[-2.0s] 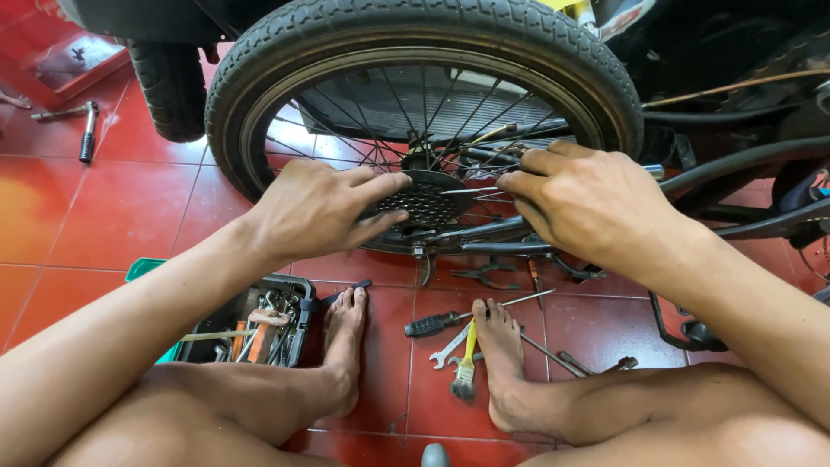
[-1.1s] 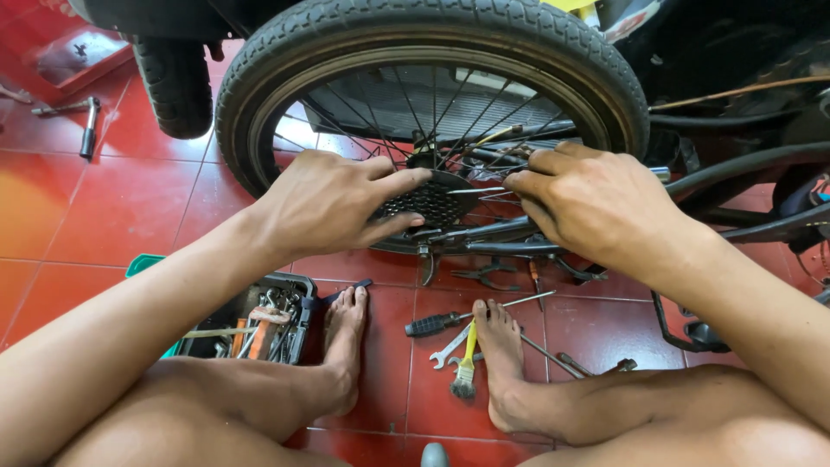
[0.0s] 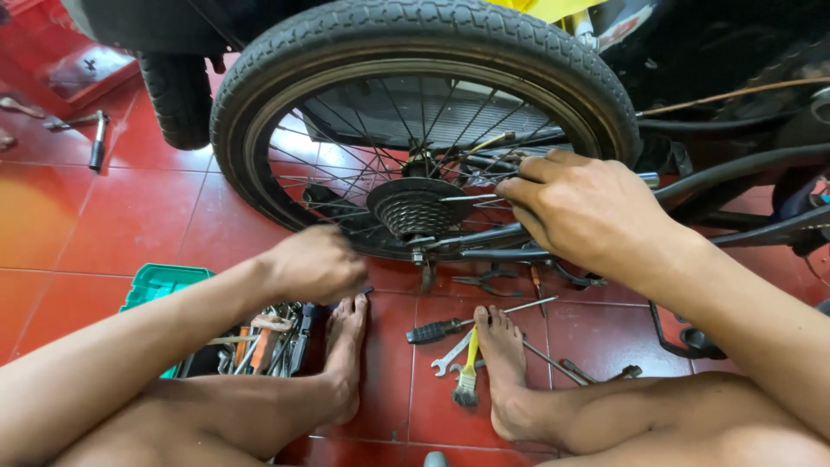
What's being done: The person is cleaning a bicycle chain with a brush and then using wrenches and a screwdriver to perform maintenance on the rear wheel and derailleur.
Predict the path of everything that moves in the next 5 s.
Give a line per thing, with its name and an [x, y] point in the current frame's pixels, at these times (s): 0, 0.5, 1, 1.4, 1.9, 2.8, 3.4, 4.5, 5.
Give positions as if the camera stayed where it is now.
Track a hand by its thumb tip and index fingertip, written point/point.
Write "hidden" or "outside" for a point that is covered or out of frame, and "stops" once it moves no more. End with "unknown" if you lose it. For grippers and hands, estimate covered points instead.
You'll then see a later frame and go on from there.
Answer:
black-handled screwdriver: [456, 324] [456, 324] [456, 324] [456, 324] [456, 324] [456, 324] [456, 324] [461, 329] [692, 375]
thin metal rod: [472, 197] [472, 196] [472, 195] [473, 194] [474, 189] [488, 185] [448, 360] hidden [451, 335]
bicycle sprocket cassette: [416, 210] [420, 209] [417, 211] [425, 210] [414, 208] [431, 199] [424, 208] [413, 212] [413, 212]
bicycle rear wheel: [423, 136] [423, 136] [423, 136] [423, 136] [423, 136] [423, 136] [423, 136] [423, 136] [410, 149]
left hand: [359, 283]/[341, 277] [403, 233]/[419, 204] [332, 289]/[322, 285] [389, 242]/[427, 209] [367, 284]/[361, 272] [406, 235]/[372, 225] [394, 240]/[408, 208] unknown
right hand: [522, 206]/[511, 185] [522, 204]/[510, 187] [522, 204]/[513, 190] [520, 201]/[514, 189] [516, 204]/[513, 190] [521, 193]/[523, 187] [460, 358]/[462, 358] [438, 334]/[434, 327] [709, 395]/[649, 313]

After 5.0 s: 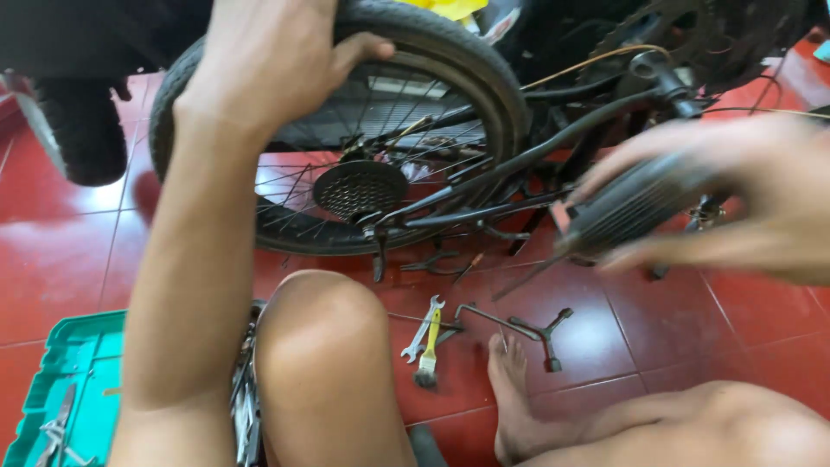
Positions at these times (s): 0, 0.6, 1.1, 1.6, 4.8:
black-handled screwdriver: [590, 233] [674, 163] [574, 149] [595, 167] hidden
left hand: [389, 38]/[328, 0] [370, 45]/[327, 43] [301, 127]/[287, 105] [324, 200]/[311, 173] [378, 280]/[372, 254]
right hand: [611, 262]/[560, 210] [733, 151]/[776, 101] [621, 163]/[657, 113] [553, 282]/[556, 288] unknown

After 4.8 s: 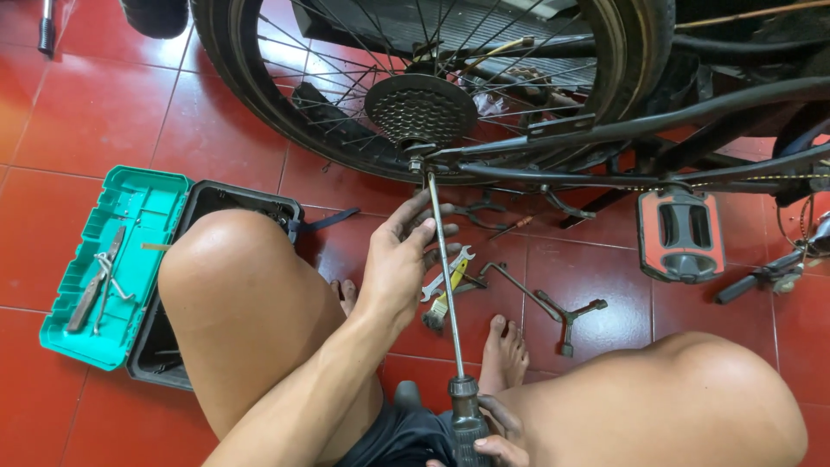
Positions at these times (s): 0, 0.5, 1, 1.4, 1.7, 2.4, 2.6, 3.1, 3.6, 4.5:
black-handled screwdriver: hidden hidden [443, 363] [447, 359] [448, 360] [565, 296] [531, 258] [509, 257] [516, 247] [516, 247]
dark pliers: [477, 211] [477, 211] [477, 211] [477, 211] [477, 211] [477, 211] [477, 211] [477, 211] [467, 211] [459, 239]
left hand: [428, 223]/[427, 193] [426, 219]/[428, 191] [431, 218]/[431, 190] [434, 218]/[436, 189] [434, 219]/[435, 189] [439, 185]/[428, 175] [443, 187]/[434, 173] [431, 177]/[422, 179] [433, 179]/[421, 185] [425, 182]/[426, 174]

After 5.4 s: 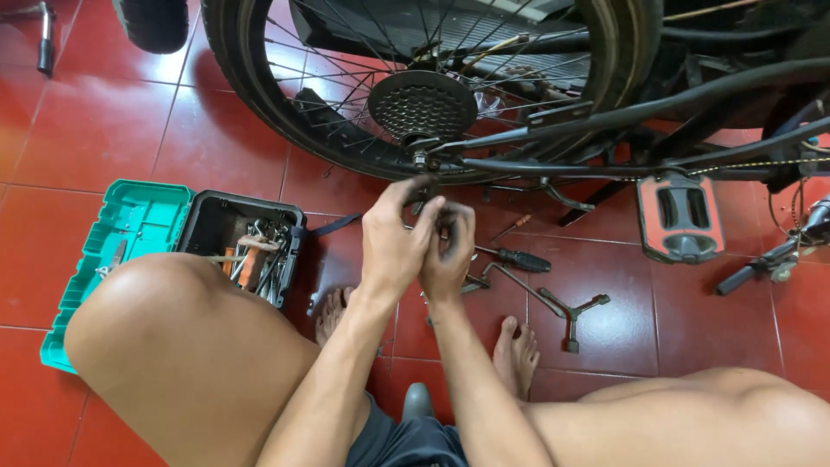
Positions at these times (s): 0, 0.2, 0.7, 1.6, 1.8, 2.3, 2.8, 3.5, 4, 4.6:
dark pliers: [441, 227] [428, 210] [432, 194] [438, 197] [438, 198] [439, 185] [442, 173] [452, 176] [427, 194] [438, 186]
left hand: [445, 202]/[431, 179] [436, 192]/[432, 179] [421, 178]/[421, 169] [426, 179]/[424, 172] [424, 177]/[419, 169] [430, 179]/[424, 168] [431, 176]/[421, 168] [430, 177]/[422, 173] [427, 181]/[419, 171] [424, 179]/[419, 170]
right hand: [426, 226]/[429, 229] [407, 222]/[420, 227] [401, 212]/[435, 198] [393, 219]/[418, 208] [394, 214]/[424, 203] [421, 208]/[445, 194] [447, 225]/[470, 204] [457, 226]/[484, 204] [396, 225]/[398, 216] [424, 217]/[450, 199]

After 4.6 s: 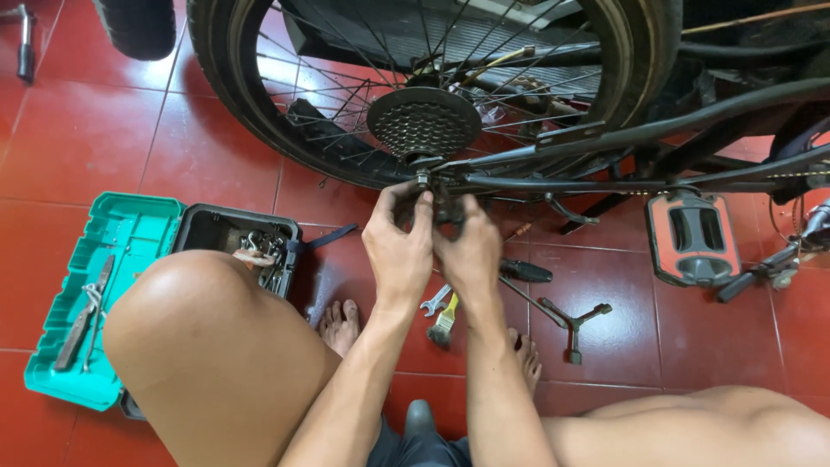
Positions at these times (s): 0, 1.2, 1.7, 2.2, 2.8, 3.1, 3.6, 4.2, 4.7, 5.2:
dark pliers: [447, 211] [461, 209] [438, 213] [464, 209] [470, 208] [459, 209] [459, 207] [448, 213] [450, 210] [459, 204]
right hand: [425, 230]/[451, 212] [450, 232]/[467, 217] [411, 227]/[413, 224] [455, 231]/[467, 214] [467, 230]/[477, 214] [440, 229]/[456, 215] [440, 226]/[457, 211] [416, 225]/[426, 212] [421, 223]/[433, 213] [446, 225]/[468, 207]

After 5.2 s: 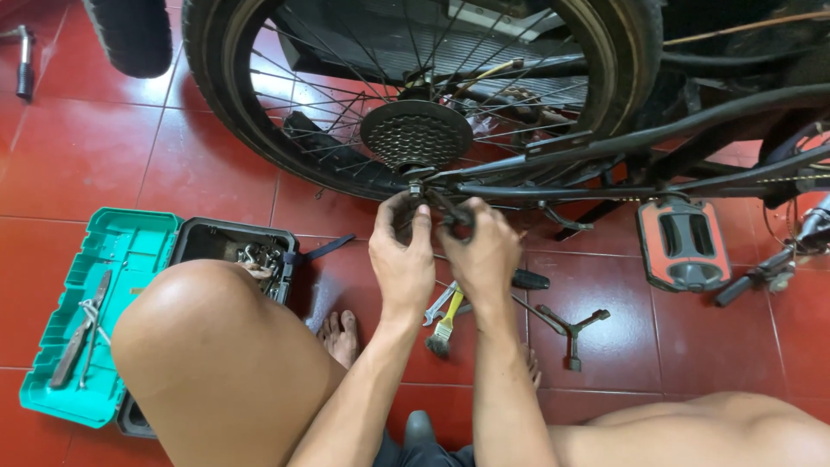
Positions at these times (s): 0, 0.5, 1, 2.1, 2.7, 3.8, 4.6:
right hand: [441, 235]/[462, 216] [441, 230]/[468, 213] [448, 236]/[468, 217] [424, 236]/[443, 220] [439, 234]/[460, 216] [438, 240]/[450, 225] [461, 242]/[473, 226]

